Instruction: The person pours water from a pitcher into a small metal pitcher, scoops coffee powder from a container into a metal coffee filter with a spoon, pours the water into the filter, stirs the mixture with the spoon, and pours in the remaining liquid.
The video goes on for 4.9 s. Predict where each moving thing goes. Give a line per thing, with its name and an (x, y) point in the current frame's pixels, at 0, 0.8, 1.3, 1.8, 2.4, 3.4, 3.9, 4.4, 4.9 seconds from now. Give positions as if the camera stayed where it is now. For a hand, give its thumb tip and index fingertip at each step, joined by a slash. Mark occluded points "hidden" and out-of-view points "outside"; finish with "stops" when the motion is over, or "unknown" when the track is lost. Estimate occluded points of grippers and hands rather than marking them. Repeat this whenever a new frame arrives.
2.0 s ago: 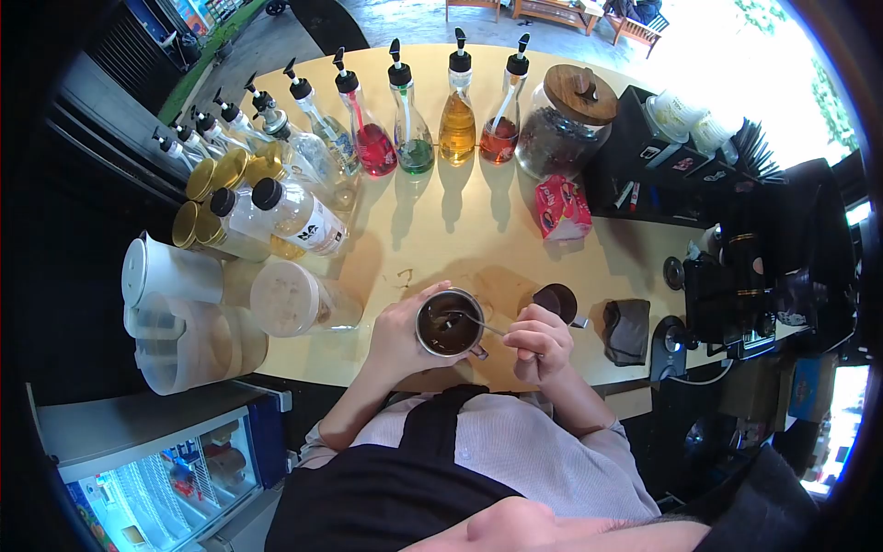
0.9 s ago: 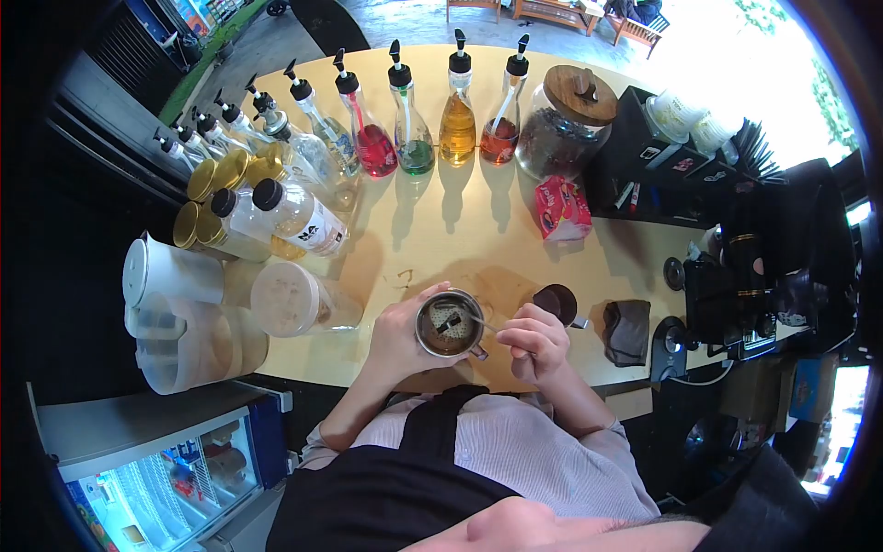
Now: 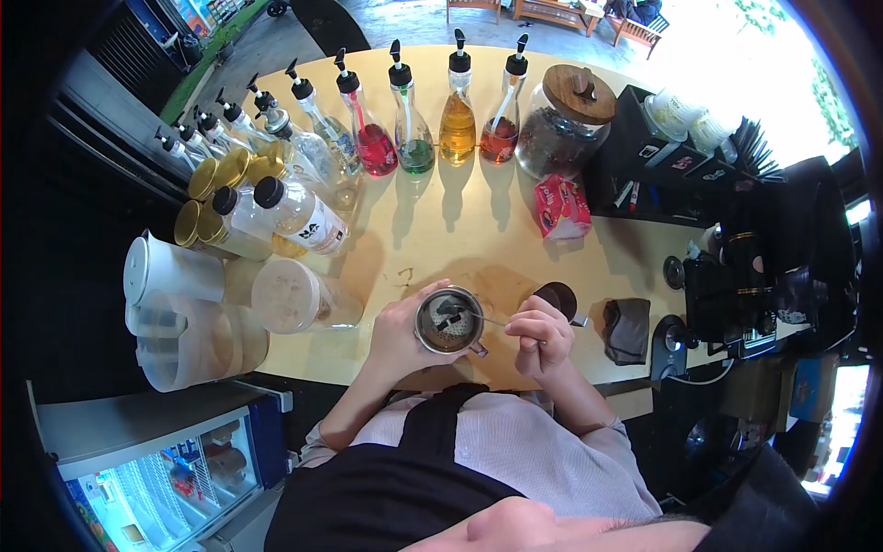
long metal spoon: (494, 323) (488, 331) (490, 336) (541, 316) (484, 330) stops
left hand: (464, 348)/(447, 292) (386, 311)/(414, 299) (388, 299)/(410, 322) (393, 306)/(410, 332) (394, 319)/(412, 340) stops
right hand: (518, 341)/(510, 325) (507, 347)/(503, 336) (504, 357)/(504, 350) (564, 379)/(565, 354) (476, 362)/(480, 343) (475, 339)/(476, 335) (482, 338)/(478, 336) (479, 349)/(475, 340) (479, 335)/(478, 333)

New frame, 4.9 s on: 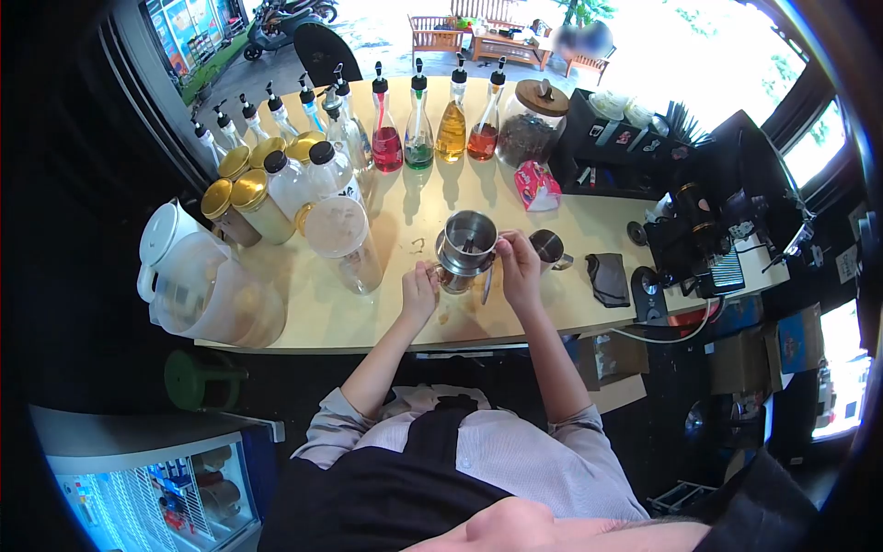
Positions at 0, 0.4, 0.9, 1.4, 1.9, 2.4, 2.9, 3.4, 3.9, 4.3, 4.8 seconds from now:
small metal pitcher: (545, 250) (545, 250) (541, 251) (541, 252) (530, 224) (515, 220) (512, 218) (509, 215) (502, 208) (498, 204) (494, 201)
left hand: (419, 260)/(431, 287) (417, 261)/(433, 285) (417, 262)/(431, 286) (415, 263)/(434, 286) (416, 265)/(440, 277) (415, 266)/(437, 281) (415, 266)/(438, 282) (415, 266)/(440, 271) (415, 266)/(440, 274) stops
right hand: (500, 239)/(497, 245) (495, 248)/(497, 250) (568, 255)/(565, 255) (572, 238)/(567, 252) (556, 190)/(558, 213) (539, 182)/(545, 206) (537, 179)/(545, 204) (534, 176)/(543, 201) (527, 170)/(537, 194) (522, 163)/(533, 187) (517, 160)/(531, 183)

